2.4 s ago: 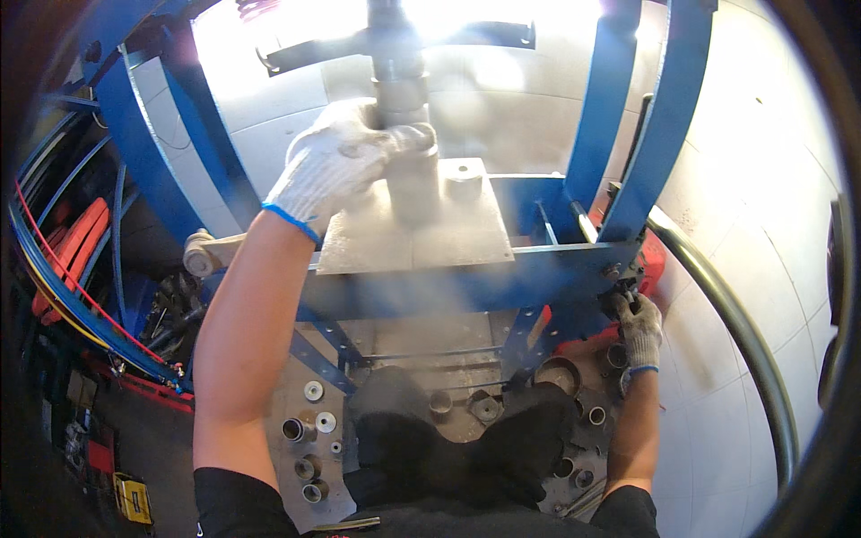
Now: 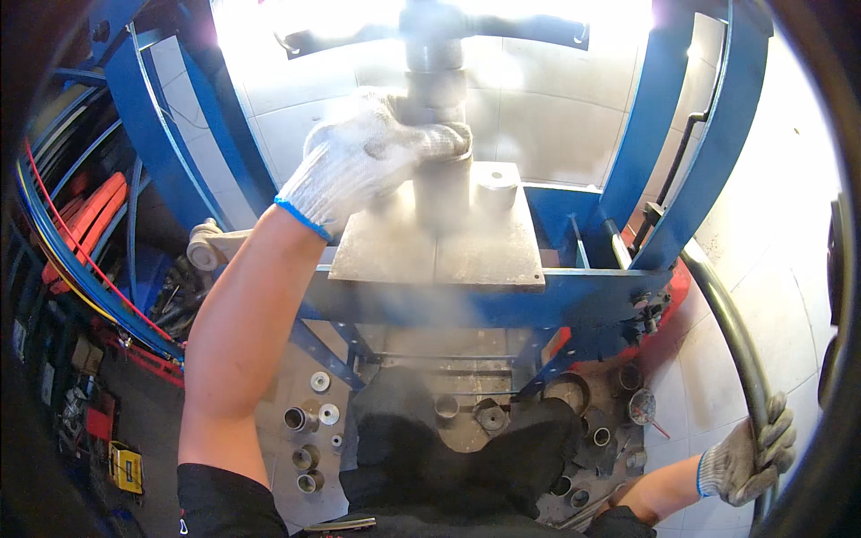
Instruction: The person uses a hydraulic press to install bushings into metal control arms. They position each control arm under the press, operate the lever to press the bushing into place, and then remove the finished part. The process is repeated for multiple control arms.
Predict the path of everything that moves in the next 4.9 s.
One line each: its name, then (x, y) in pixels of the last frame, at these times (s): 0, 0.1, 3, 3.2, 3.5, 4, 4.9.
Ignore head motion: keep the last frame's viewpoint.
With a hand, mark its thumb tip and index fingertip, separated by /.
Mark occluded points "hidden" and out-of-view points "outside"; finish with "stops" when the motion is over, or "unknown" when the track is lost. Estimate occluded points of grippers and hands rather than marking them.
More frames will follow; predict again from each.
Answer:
metal control arm with bushing: (239, 242) (238, 243) (227, 242) (361, 177) (366, 171) (218, 244) (212, 245)
long steel press lever: (740, 354) (732, 357) hidden (763, 324) stops
left hand: (443, 151)/(421, 133) (443, 150)/(421, 132) (438, 152)/(405, 120) (434, 136)/(403, 113) (433, 140)/(405, 114) (430, 153)/(412, 131) (430, 159)/(409, 131)

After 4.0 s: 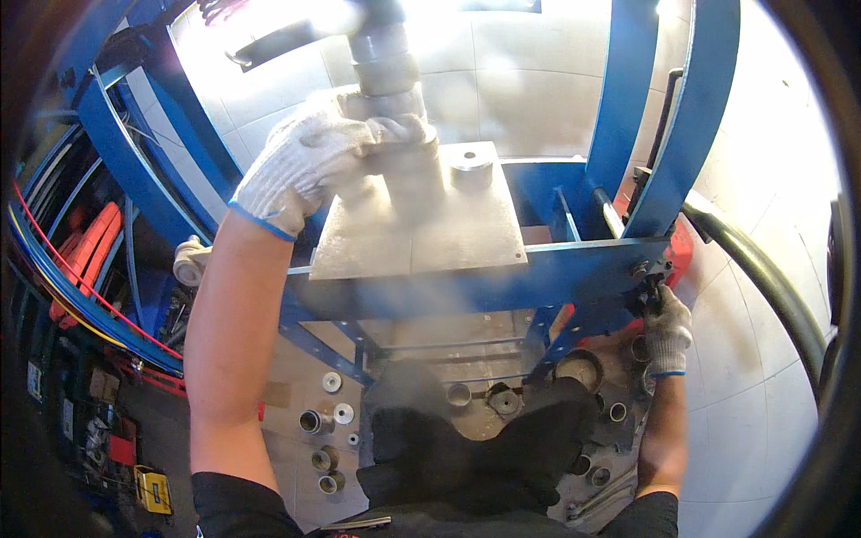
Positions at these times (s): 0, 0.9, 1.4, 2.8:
right hand: (653, 302)/(657, 289) (659, 285)/(648, 297) (594, 274)/(595, 247) (385, 159)/(409, 142)

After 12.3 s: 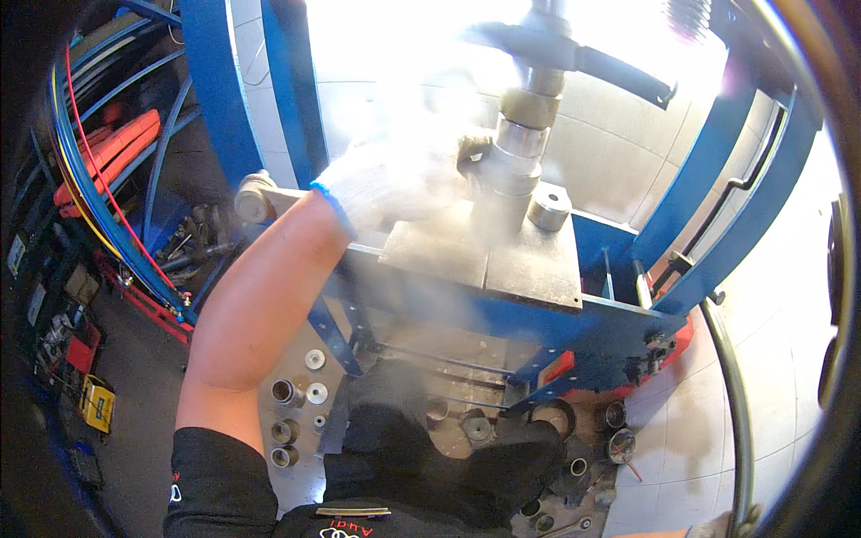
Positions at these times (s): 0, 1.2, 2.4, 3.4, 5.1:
metal control arm with bushing: (293, 202) (285, 200) (286, 203) (457, 182) (330, 339)
long steel press lever: (739, 401) (711, 427) stops
short silver cylindrical press adapter: (519, 140) (519, 140) (519, 140) (519, 132) (544, 250)
left hand: (470, 186)/(471, 141) (532, 161)/(509, 135) (513, 161)/(496, 133) (328, 209)/(382, 217) (302, 352)/(290, 307)

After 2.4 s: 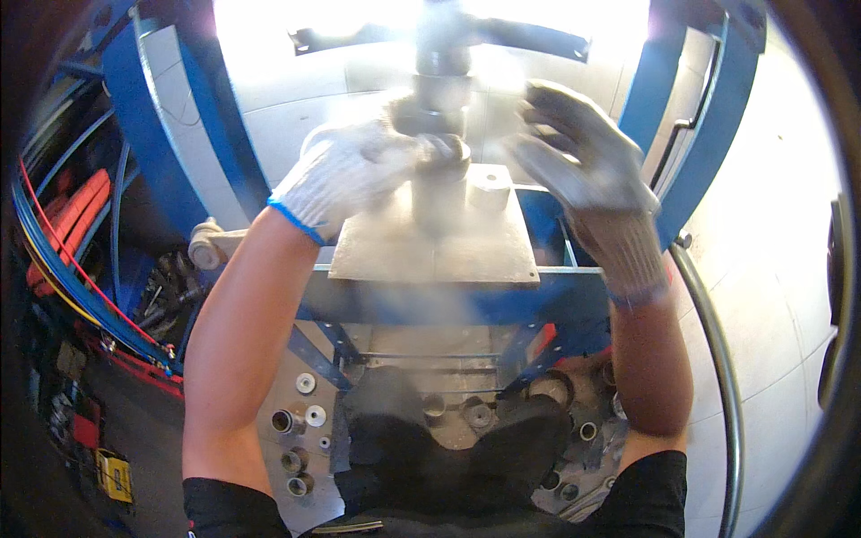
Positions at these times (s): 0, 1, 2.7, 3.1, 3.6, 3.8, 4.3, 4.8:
metal control arm with bushing: (234, 242) (391, 186) (304, 363) (280, 395) (288, 391) (296, 395) (310, 403) (336, 414)
short silver cylindrical press adapter: (440, 121) (440, 124) (488, 234) stops
left hand: (442, 153)/(423, 128) (275, 239)/(329, 234) (283, 381)/(259, 341) (252, 406)/(238, 366) (294, 413)/(273, 373) (304, 420)/(284, 380) (319, 429)/(303, 398) (316, 459)/(356, 458)
right hand: (532, 149)/(538, 108) (446, 127)/(437, 106) (429, 380)/(425, 276) (334, 457)/(312, 359) (343, 424)/(331, 343) (348, 420)/(337, 341) (365, 418)/(356, 348) (364, 388)/(369, 316)

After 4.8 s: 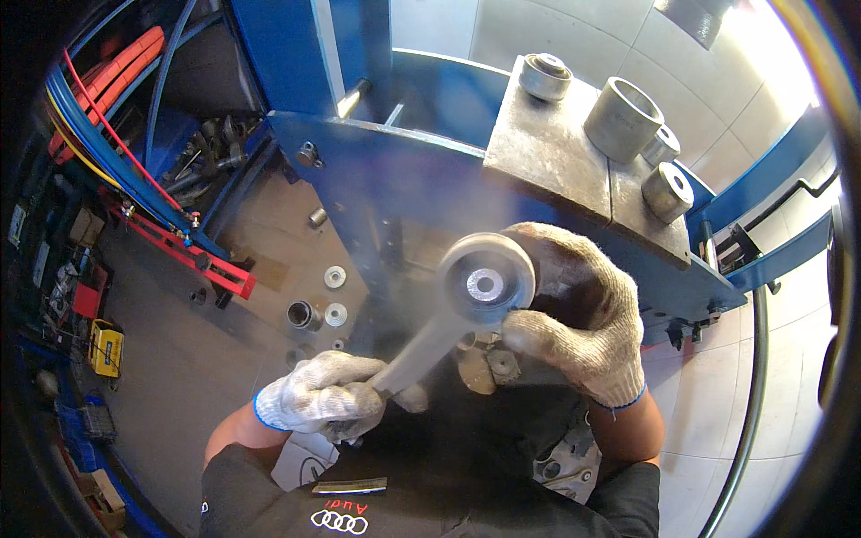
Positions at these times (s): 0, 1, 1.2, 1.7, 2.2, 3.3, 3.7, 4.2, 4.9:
metal control arm with bushing: (425, 350) (437, 416) (441, 416) (544, 354) (588, 361) (572, 388) (470, 389) (389, 265) (422, 91)
left hand: (377, 404)/(410, 398) (413, 448)/(420, 437) (418, 442)/(420, 432) (337, 404)/(329, 405) (346, 362)/(341, 346) (385, 341)/(373, 316) (414, 399)/(438, 352) (336, 352)/(308, 324) (307, 196)/(304, 171)
right hand: (496, 330)/(521, 232) (467, 408)/(486, 346) (466, 405)/(491, 350) (654, 351)/(645, 326) (671, 330)/(694, 308) (628, 387)/(664, 349) (531, 459)/(594, 323) (699, 158)/(706, 115) (636, 125)/(636, 115)

